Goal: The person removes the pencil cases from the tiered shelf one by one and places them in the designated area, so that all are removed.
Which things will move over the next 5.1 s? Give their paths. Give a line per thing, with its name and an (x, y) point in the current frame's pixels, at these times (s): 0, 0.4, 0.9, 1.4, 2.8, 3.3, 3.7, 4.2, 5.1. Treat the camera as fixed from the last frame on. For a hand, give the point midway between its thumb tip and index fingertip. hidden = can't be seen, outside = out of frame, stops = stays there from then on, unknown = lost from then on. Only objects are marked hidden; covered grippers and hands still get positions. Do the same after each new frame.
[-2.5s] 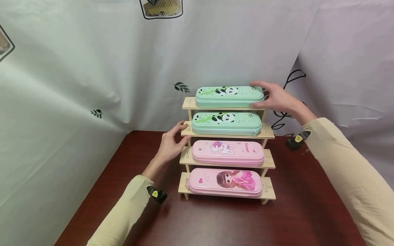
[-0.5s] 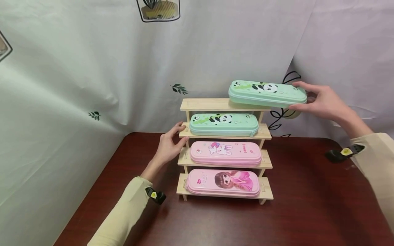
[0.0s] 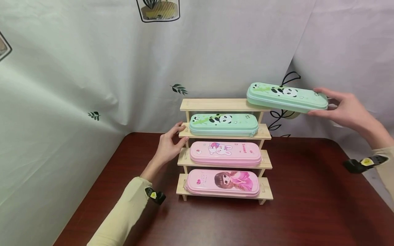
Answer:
green panda pencil case: (287, 97) (303, 102) (318, 112) (318, 124) (302, 147) (299, 148) stops
right hand: (313, 101) (329, 106) (344, 115) (344, 127) (324, 153) (321, 153) (319, 153) (318, 155) (318, 156)

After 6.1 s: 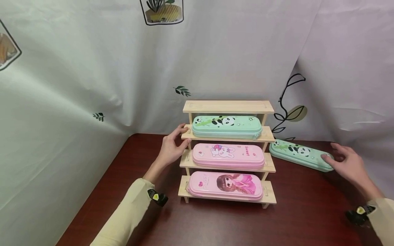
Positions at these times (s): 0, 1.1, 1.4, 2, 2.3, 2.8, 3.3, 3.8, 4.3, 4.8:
right hand: (328, 151) (257, 131) (253, 129) (250, 128) (247, 129) (245, 129) (245, 129) (246, 129) (250, 129) (254, 129)

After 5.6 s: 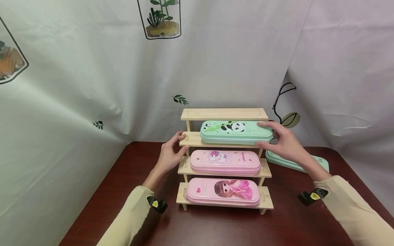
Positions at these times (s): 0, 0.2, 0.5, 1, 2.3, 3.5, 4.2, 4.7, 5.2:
green panda pencil case: (237, 131) (239, 132) (245, 132) (254, 133) (276, 134) (301, 138) (314, 141) (320, 145) (321, 149)
right hand: (257, 135) (261, 136) (266, 137) (276, 139) (302, 141) (331, 148) (345, 151) (350, 156) (352, 161)

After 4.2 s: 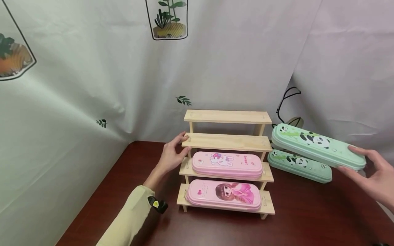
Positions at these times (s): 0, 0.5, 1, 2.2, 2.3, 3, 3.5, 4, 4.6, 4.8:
green panda pencil case: (318, 146) (323, 150) (324, 155) (318, 165) (317, 166) (313, 172) (310, 176) (308, 178) (305, 180) (304, 180)
right hand: (349, 157) (354, 162) (356, 167) (347, 177) (345, 178) (338, 184) (334, 186) (330, 187) (327, 189) (326, 190)

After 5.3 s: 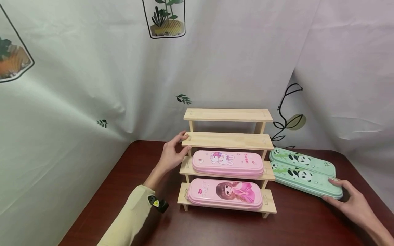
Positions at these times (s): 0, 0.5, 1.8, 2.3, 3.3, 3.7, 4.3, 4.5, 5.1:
right hand: (328, 190) (328, 191) (311, 178) (278, 174) (255, 170) (252, 170) stops

